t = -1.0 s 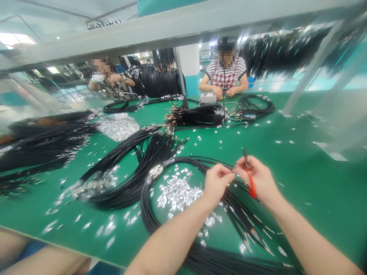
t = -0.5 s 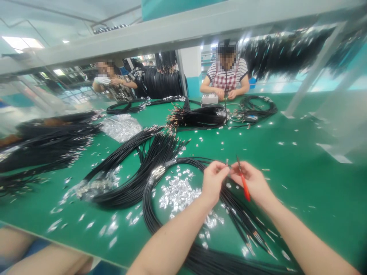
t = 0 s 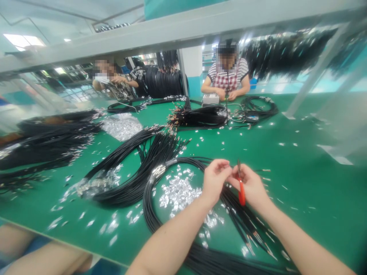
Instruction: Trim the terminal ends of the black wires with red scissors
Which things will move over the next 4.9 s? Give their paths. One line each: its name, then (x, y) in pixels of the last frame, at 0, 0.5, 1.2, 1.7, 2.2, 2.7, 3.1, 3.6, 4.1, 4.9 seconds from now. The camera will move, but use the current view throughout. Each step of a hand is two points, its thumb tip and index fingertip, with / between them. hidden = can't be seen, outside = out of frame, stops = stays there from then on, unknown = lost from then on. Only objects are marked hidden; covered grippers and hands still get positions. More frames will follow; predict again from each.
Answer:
red-handled scissors: (241, 186) (244, 185) (247, 185) (251, 194) (260, 210) (263, 195) (252, 187) (252, 186) (255, 185) (251, 184)
left hand: (231, 169)/(229, 165) (229, 164)/(228, 166) (229, 166)/(227, 169) (227, 163)/(227, 167) (234, 172)/(234, 179) (238, 170)/(236, 169) (239, 171)/(233, 170) (240, 174)/(232, 173) stops
right hand: (227, 178)/(234, 175) (228, 177)/(235, 174) (231, 177)/(235, 176) (228, 186)/(243, 196) (244, 189)/(242, 206) (251, 189)/(252, 183) (252, 177)/(254, 178) (262, 179)/(257, 180) (251, 176)/(258, 178) (260, 178)/(255, 179)

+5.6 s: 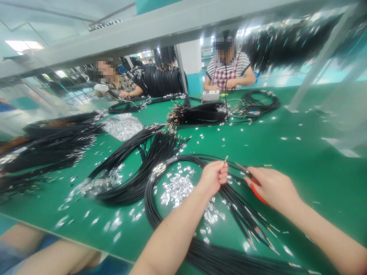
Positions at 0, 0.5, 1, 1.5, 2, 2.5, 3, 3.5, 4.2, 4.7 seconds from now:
red-handled scissors: (252, 182) (266, 192) (301, 186) (300, 187) (285, 187) (251, 170) (255, 167) (253, 175) (251, 179) (249, 180)
black wire with metal terminal: (225, 163) (227, 163) (259, 174) (252, 179) hidden hidden hidden hidden hidden hidden
black wire with metal terminal: hidden hidden hidden (257, 203) (248, 180) (239, 173) (241, 169) (240, 171) (241, 177) (230, 167)
left hand: (228, 163)/(226, 166) (230, 163)/(227, 168) (264, 177)/(269, 179) (255, 211)/(257, 212) (248, 181)/(249, 183) (243, 171)/(239, 177) (246, 173)/(243, 175) (244, 175)/(240, 177) (247, 179)/(241, 181) (234, 170)/(229, 170)
right hand: (249, 176)/(252, 176) (264, 184)/(261, 181) (294, 176)/(292, 171) (292, 177)/(289, 172) (272, 181)/(271, 168) (241, 167)/(242, 160) (242, 165)/(244, 159) (242, 169)/(246, 164) (242, 172)/(250, 170) (240, 182)/(240, 174)

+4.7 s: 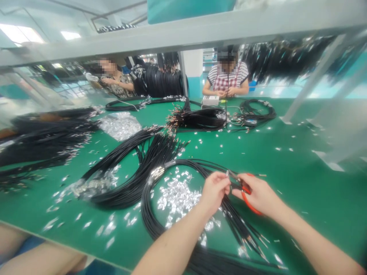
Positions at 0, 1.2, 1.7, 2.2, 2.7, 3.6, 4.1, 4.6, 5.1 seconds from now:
red-handled scissors: (245, 189) (245, 192) (255, 190) (245, 182) (245, 182) (242, 185) stops
right hand: (236, 190)/(237, 183) (234, 191)/(236, 184) (241, 188)/(241, 180) (231, 177)/(233, 171) (231, 175)/(234, 172) (237, 183)/(235, 180) (241, 180)/(243, 183) (250, 183)/(249, 187) (242, 182)/(249, 185)

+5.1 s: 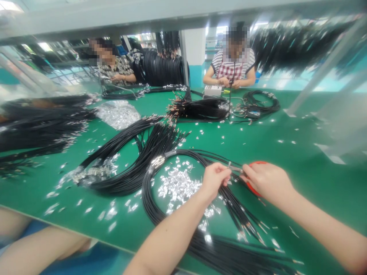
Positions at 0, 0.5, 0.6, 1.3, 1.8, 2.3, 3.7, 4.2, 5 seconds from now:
red-handled scissors: (245, 175) (246, 177) (246, 177) (252, 178) (243, 172) (243, 173) (238, 171) (239, 171) (243, 170)
left hand: (233, 170)/(228, 172) (230, 172)/(227, 173) (230, 172)/(227, 174) (228, 167)/(229, 171) (228, 164)/(228, 168) (230, 165)/(228, 170) (225, 164)/(223, 168) (226, 166)/(226, 169) (227, 167)/(227, 168)
right hand: (244, 172)/(252, 175) (256, 174)/(252, 177) (258, 177)/(253, 179) (248, 171)/(256, 176) (244, 167)/(248, 172) (251, 169)/(249, 173) (245, 168)/(244, 172) (239, 167)/(246, 172) (231, 168)/(234, 165)

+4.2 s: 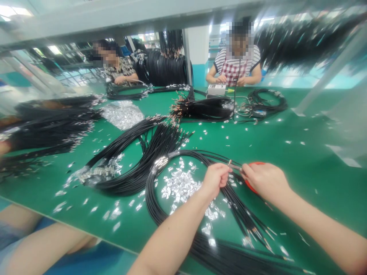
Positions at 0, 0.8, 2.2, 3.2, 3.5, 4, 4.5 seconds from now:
red-handled scissors: (244, 173) (249, 173) (248, 181) (253, 190) (289, 195) (312, 198) (305, 198)
black wire with metal terminal: (228, 166) (230, 166) (228, 163) (232, 166) (235, 166) (263, 187) (255, 184)
left hand: (231, 168)/(230, 171) (232, 169)/(232, 171) (230, 163)/(228, 168) (234, 169)/(229, 170) (238, 170)/(232, 171) (263, 191)/(264, 192) (266, 225)/(262, 220)
right hand: (244, 169)/(251, 175) (236, 170)/(239, 167) (233, 178)/(237, 174) (248, 176)/(240, 192) (284, 182)/(270, 191) (298, 183)/(297, 192) (289, 185)/(289, 190)

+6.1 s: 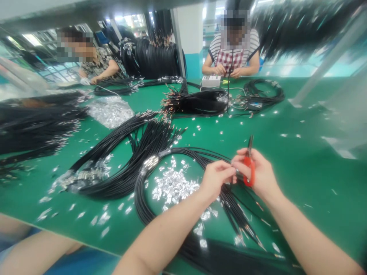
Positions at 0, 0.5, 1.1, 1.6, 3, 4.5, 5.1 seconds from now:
red-handled scissors: (249, 163) (249, 166) (241, 171) (242, 172) (253, 168) (242, 178) (247, 175)
black wire with metal terminal: (233, 167) (234, 169) (225, 159) (226, 160) (236, 169) (226, 160) (227, 161)
left hand: (238, 169)/(233, 171) (239, 170)/(234, 171) (227, 160)/(224, 161) (229, 162)/(224, 164) (239, 173)/(233, 176) (226, 157)/(225, 157) (229, 160)/(227, 164)
right hand: (234, 162)/(240, 154) (236, 164)/(242, 156) (230, 173)/(237, 170) (230, 174)/(239, 172) (237, 162)/(240, 158) (226, 173)/(231, 168) (229, 168)/(236, 163)

